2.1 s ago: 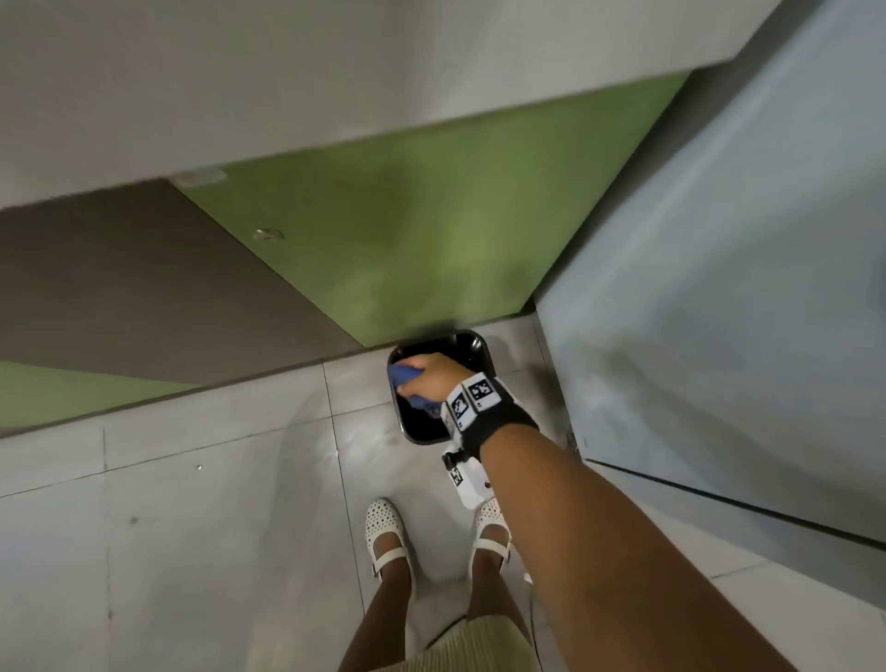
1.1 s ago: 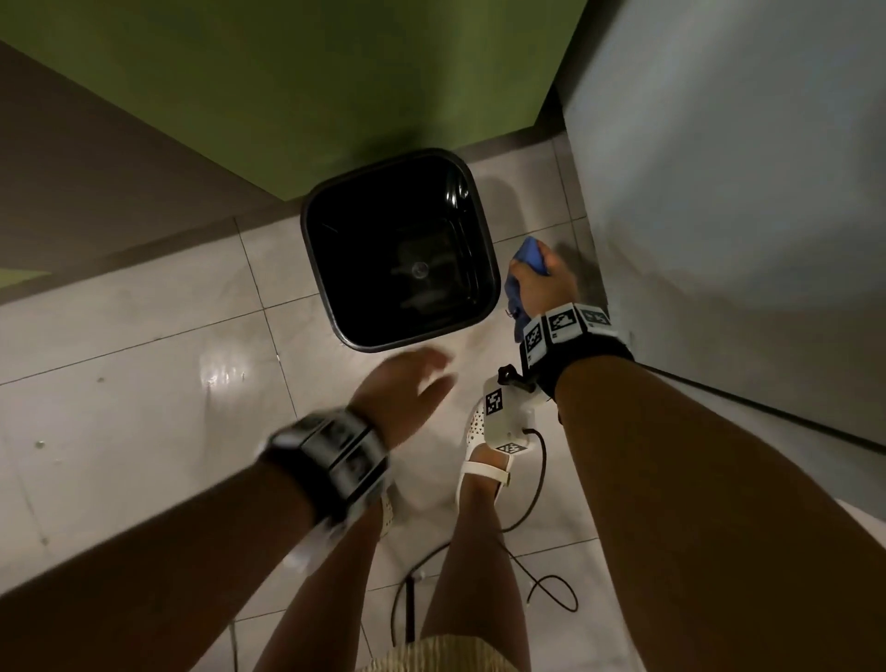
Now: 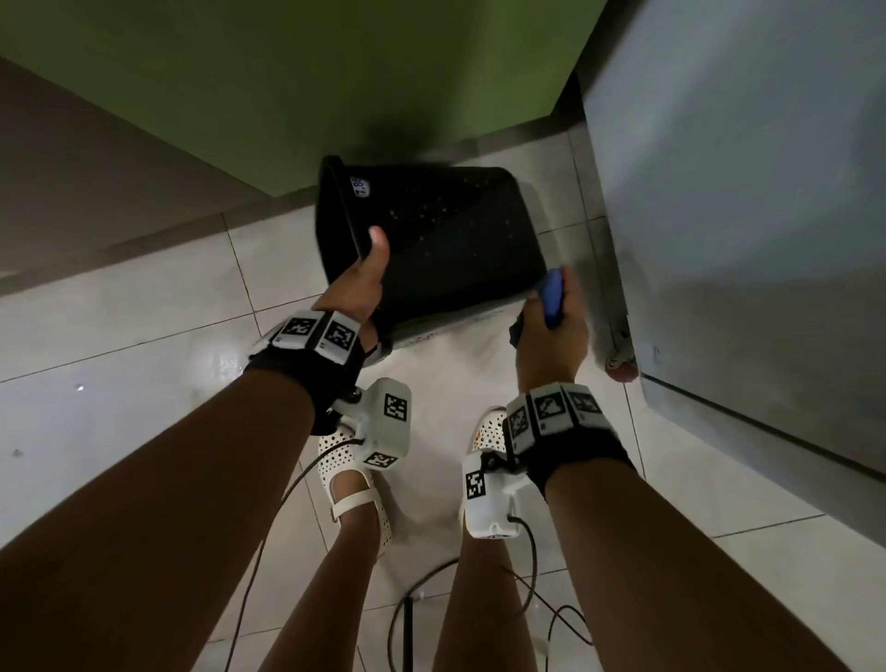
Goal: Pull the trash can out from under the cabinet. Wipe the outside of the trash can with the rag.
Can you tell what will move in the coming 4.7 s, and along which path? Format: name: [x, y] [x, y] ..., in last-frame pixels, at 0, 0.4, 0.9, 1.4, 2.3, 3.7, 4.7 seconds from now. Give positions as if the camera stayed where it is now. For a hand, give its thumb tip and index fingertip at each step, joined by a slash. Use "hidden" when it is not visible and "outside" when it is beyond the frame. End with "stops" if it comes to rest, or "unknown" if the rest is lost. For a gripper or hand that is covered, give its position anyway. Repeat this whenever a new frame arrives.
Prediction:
blue rag: [548, 298] [399, 283] [375, 275] [368, 280] [510, 249] [366, 266] [489, 197]
black plastic trash can: [431, 247] [424, 276] [419, 262] [422, 263] [422, 263] [416, 260] [410, 258]
left hand: [385, 221]/[410, 249] [328, 260]/[392, 298] [325, 240]/[367, 273] [327, 246]/[362, 268] [330, 250]/[351, 257] [318, 252]/[347, 255] [319, 250]/[347, 255]
right hand: [534, 294]/[546, 281] [383, 296]/[386, 254] [345, 302]/[356, 261] [350, 293]/[362, 256] [506, 238]/[536, 216] [349, 298]/[350, 261] [483, 174]/[500, 151]

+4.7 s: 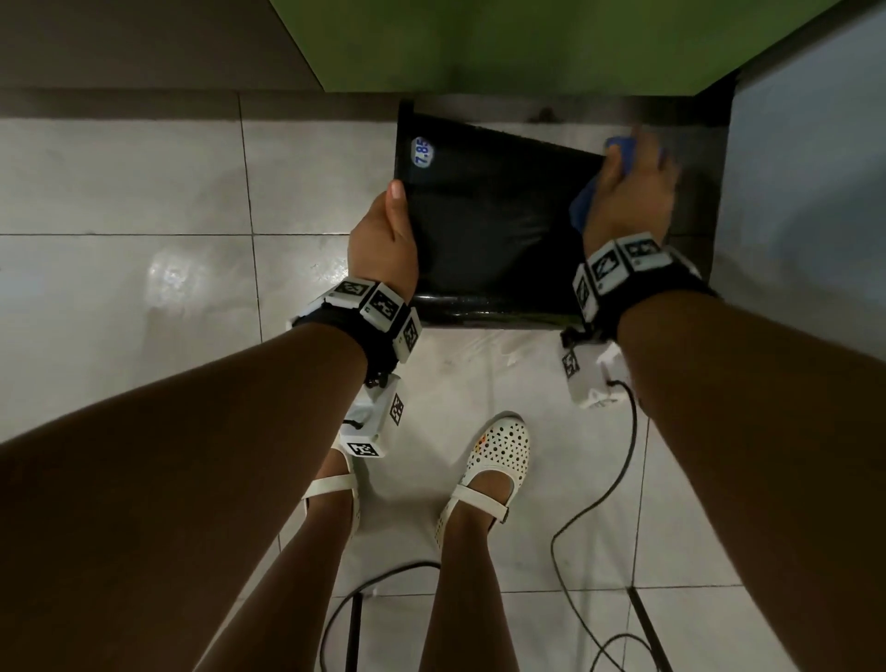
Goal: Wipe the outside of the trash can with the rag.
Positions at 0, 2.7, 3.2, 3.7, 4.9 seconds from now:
blue rag: [611, 173] hidden [506, 253] [446, 243] [472, 238]

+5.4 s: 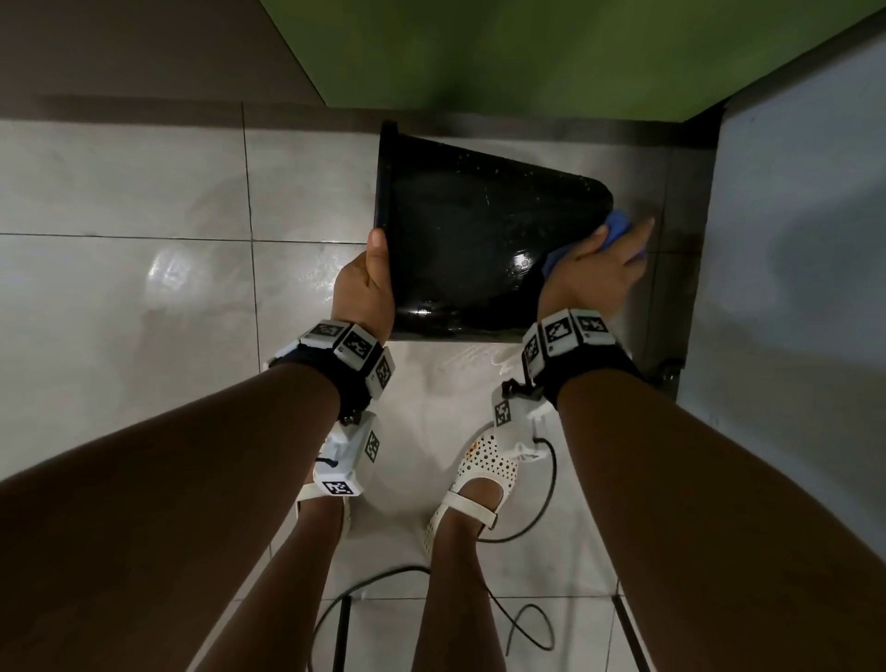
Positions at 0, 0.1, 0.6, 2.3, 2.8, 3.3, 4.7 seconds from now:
blue rag: [599, 237] [568, 241] [420, 214] [564, 236] [502, 227] [428, 215] [503, 267]
black plastic trash can: [490, 240] [490, 240] [491, 238] [480, 247] [491, 246] [501, 245] [477, 215]
left hand: [373, 224]/[404, 269] [372, 224]/[405, 269] [368, 227]/[402, 262] [379, 141]/[404, 175] unknown
right hand: [604, 222]/[649, 216] [556, 231]/[605, 208] [401, 229]/[413, 176] [563, 222]/[601, 209] unknown

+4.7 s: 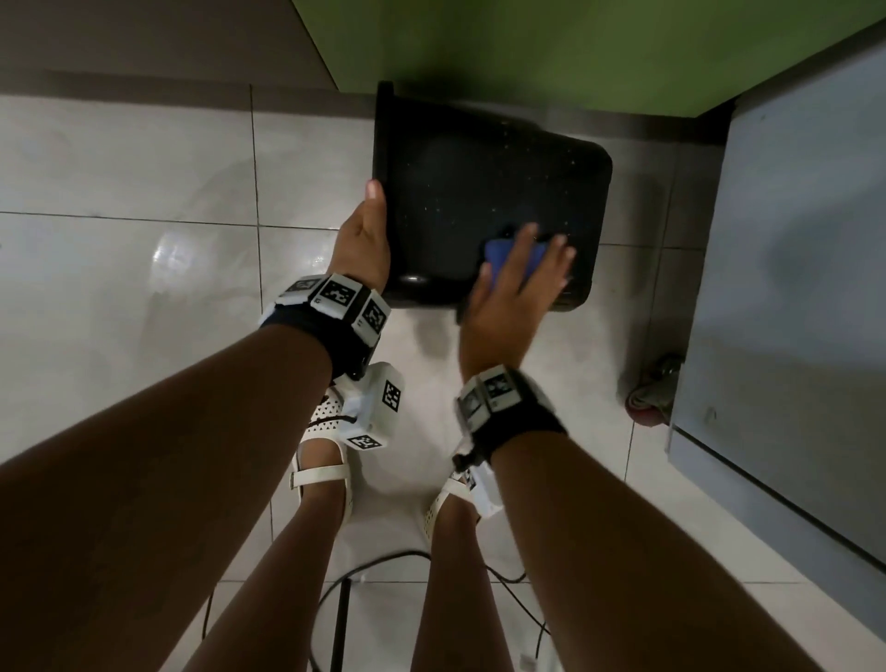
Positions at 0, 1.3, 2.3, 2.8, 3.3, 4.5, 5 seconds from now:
blue rag: [511, 259] [580, 211] [463, 210] [506, 191] [436, 121] [558, 231] [566, 259]
black plastic trash can: [487, 206] [488, 208] [488, 208] [485, 205] [484, 204] [468, 242] [507, 243]
left hand: [373, 171]/[403, 196] [377, 184]/[394, 207] [375, 187]/[391, 211] [374, 185]/[393, 212] [371, 188]/[389, 211] [361, 56]/[364, 130] [414, 136]/[427, 174]
right hand: [492, 264]/[530, 231] [571, 198]/[615, 172] [447, 216]/[460, 170] [493, 179]/[541, 143] [425, 95]/[442, 63] [561, 211]/[598, 197] [564, 250]/[612, 228]

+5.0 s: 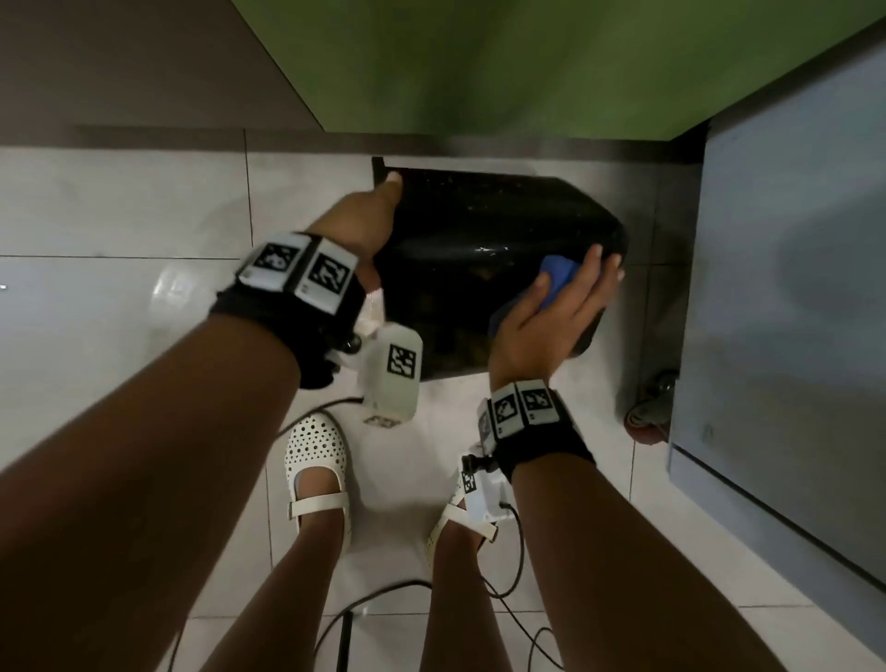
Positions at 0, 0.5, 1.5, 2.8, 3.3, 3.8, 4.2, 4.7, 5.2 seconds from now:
blue rag: [551, 283] [422, 268] [424, 294] [401, 232] [546, 266] [526, 257] [468, 176] [471, 213] [507, 173]
black plastic trash can: [493, 269] [496, 234] [477, 244] [470, 243] [470, 250] [460, 260] stops
left hand: [397, 170]/[412, 204] [386, 200]/[405, 216] [367, 247]/[399, 296] [358, 246]/[389, 303] [364, 255]/[390, 275] [338, 156]/[355, 183] [345, 156]/[355, 195] [341, 157]/[357, 198] [340, 164]/[355, 207]
right hand: [548, 275]/[595, 252] [404, 264]/[425, 221] [403, 293]/[444, 253] [374, 237]/[401, 180] [534, 255]/[585, 227] [503, 250]/[550, 228] [457, 165]/[489, 116] [438, 207]/[473, 164] [490, 156]/[521, 122]

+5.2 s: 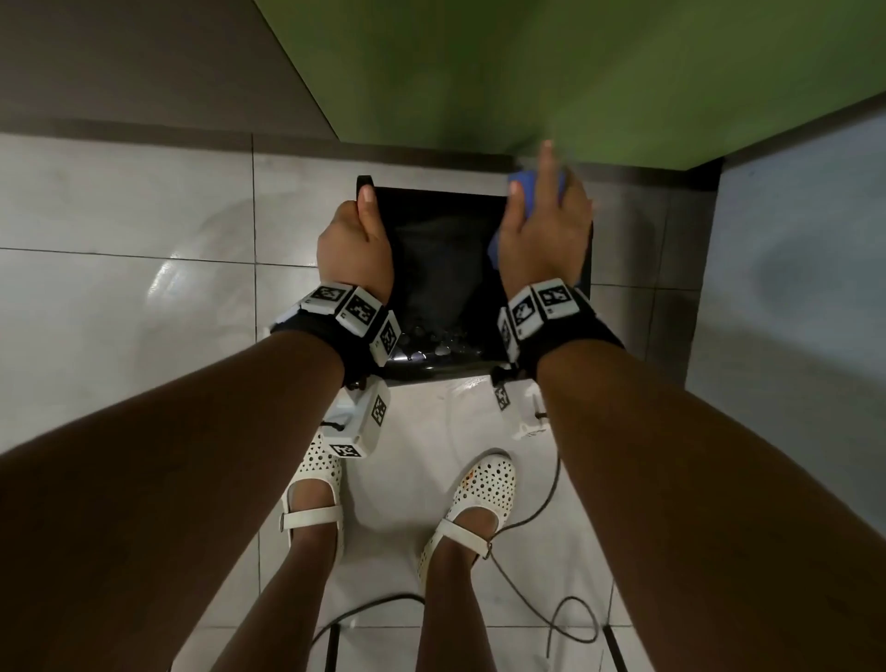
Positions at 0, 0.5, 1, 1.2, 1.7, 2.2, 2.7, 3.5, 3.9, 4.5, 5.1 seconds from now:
blue rag: [527, 198] [463, 240] [509, 244] [472, 266] [461, 247] [540, 286] [553, 323] [437, 309] [450, 344] [547, 311] [532, 271]
black plastic trash can: [475, 281] [475, 280] [473, 281] [475, 284] [477, 282] [480, 288] [478, 319] [510, 265] [491, 302] [491, 299] [486, 297]
left hand: [361, 184]/[372, 225] [360, 181]/[367, 218] [360, 184]/[368, 222] [361, 186]/[369, 224] [363, 183]/[369, 219] [388, 183]/[400, 226] [384, 232]/[396, 250] [407, 228]/[420, 246] [390, 299]/[415, 339] [389, 303]/[411, 345] [383, 294]/[407, 335]
right hand: [512, 182]/[543, 148] [435, 243]/[440, 214] [487, 229]/[511, 190] [469, 261]/[488, 219] [454, 243]/[475, 203] [549, 269]/[569, 247] [514, 305]/[574, 278] [405, 309]/[431, 250] [428, 350]/[455, 301] [527, 289]/[584, 274] [518, 258]/[558, 220]

